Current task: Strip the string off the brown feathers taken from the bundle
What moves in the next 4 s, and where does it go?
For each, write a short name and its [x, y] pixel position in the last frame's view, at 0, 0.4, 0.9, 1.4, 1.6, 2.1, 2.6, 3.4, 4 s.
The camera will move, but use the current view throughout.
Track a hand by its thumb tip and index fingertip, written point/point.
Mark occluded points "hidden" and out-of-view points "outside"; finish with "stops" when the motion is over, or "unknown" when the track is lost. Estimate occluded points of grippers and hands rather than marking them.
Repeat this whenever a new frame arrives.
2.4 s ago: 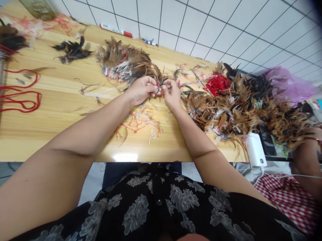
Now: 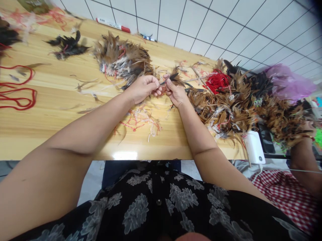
small bunch of brown feathers: [175, 77] [173, 70] [180, 73] [182, 73] [179, 72] [190, 54] [245, 98] hidden hidden
single black feather: [172, 78] [167, 73] [169, 84] [160, 61] [157, 59] [162, 66] [163, 71] [163, 73] [166, 78]
left hand: [159, 85]/[157, 86] [160, 89]/[158, 90] [159, 91]/[158, 91] [154, 77]/[149, 77] [156, 76]/[148, 76] [159, 79]/[149, 78] [161, 82]/[148, 81] [159, 89]/[148, 83] [194, 103]/[183, 96]
right hand: [159, 72]/[166, 83] [158, 75]/[166, 82] [175, 66]/[174, 78] [181, 64]/[177, 80] [173, 66]/[171, 81] [176, 62]/[181, 71] [229, 103]/[233, 107] [233, 158]/[235, 158] [237, 167]/[240, 162]

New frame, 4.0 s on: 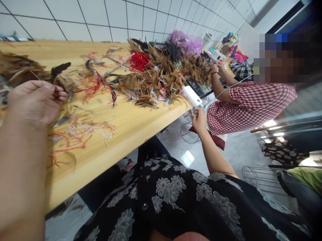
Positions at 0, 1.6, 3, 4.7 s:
single black feather: [60, 69] hidden [117, 130] [92, 83]
tangle of red and white string scraps: [80, 134] [80, 134] hidden [98, 109]
left hand: [114, 82]/[104, 82] [120, 90]/[120, 93] [95, 132]/[87, 136] [98, 100]/[93, 102]
right hand: [193, 115]/[192, 110] [110, 107]/[108, 103] [93, 99]/[93, 100] [81, 92]/[91, 96]

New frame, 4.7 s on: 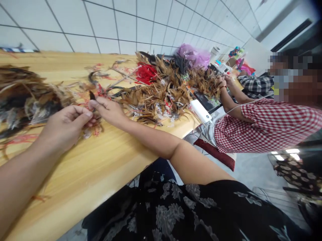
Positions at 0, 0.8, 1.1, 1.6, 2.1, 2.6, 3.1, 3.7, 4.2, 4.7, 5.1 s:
single black feather: [93, 98] [56, 71] [47, 64] hidden hidden hidden hidden hidden hidden hidden hidden
tangle of red and white string scraps: [96, 125] [90, 120] [91, 118] [92, 126] [93, 133] [87, 129] [80, 127] [79, 137] stops
left hand: [97, 116]/[92, 117] [34, 92]/[28, 90] [18, 77]/[22, 81] outside unknown
right hand: [81, 106]/[91, 110] [100, 103]/[93, 94] [95, 106]/[84, 98] [91, 114]/[79, 113] [88, 109]/[73, 105] [95, 106]/[84, 101] [92, 106]/[89, 107] [77, 117]/[75, 112] [87, 121]/[77, 119] [85, 120]/[80, 123] [84, 119]/[81, 119]

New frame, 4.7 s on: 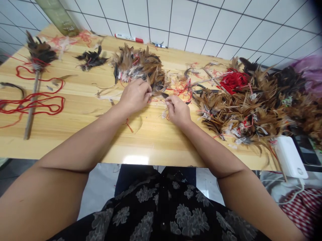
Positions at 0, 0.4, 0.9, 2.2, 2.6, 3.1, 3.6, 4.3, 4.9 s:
small bunch of brown feathers: hidden [158, 87] [158, 86] [168, 86] [170, 85] [164, 89] [161, 90] [166, 88] [170, 86]
left hand: [147, 93]/[149, 93] [146, 91]/[148, 92] [162, 99]/[155, 98] [141, 96]/[140, 96] [160, 97]/[155, 97] [164, 105]/[159, 100] [166, 105]/[158, 101] [144, 90]/[142, 88] [158, 90]/[149, 91]
right hand: [167, 103]/[162, 103] [166, 102]/[164, 101] [160, 101]/[159, 99] [164, 95]/[166, 102] [165, 94]/[166, 101] [160, 102]/[162, 105] [161, 104]/[162, 108] [164, 100]/[167, 106] [163, 97]/[167, 104]

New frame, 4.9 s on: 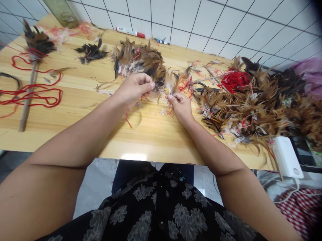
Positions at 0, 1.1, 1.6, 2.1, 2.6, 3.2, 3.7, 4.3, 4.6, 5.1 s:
left hand: [159, 86]/[149, 87] [157, 87]/[152, 86] [147, 90]/[145, 88] [159, 93]/[154, 93] [168, 101]/[162, 98] [169, 93]/[157, 94] [171, 96]/[160, 94] [169, 94]/[157, 92] [165, 96]/[157, 95] [166, 105]/[158, 102]
right hand: [164, 93]/[167, 101] [158, 101]/[164, 106] [160, 95]/[167, 103] [160, 93]/[169, 103] [159, 97]/[168, 103] [161, 94]/[171, 101] [157, 92]/[169, 101] [159, 94]/[168, 100] [158, 95]/[168, 101] [158, 97]/[168, 102]

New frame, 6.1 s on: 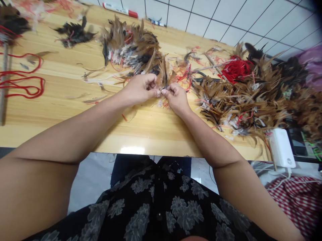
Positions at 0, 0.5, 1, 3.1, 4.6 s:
small bunch of brown feathers: [165, 76] [161, 77] [158, 71] [162, 73] [160, 71]
right hand: [155, 89]/[164, 94] [158, 93]/[160, 96] [156, 93]/[155, 94] [149, 90]/[163, 97] [155, 92]/[163, 97]

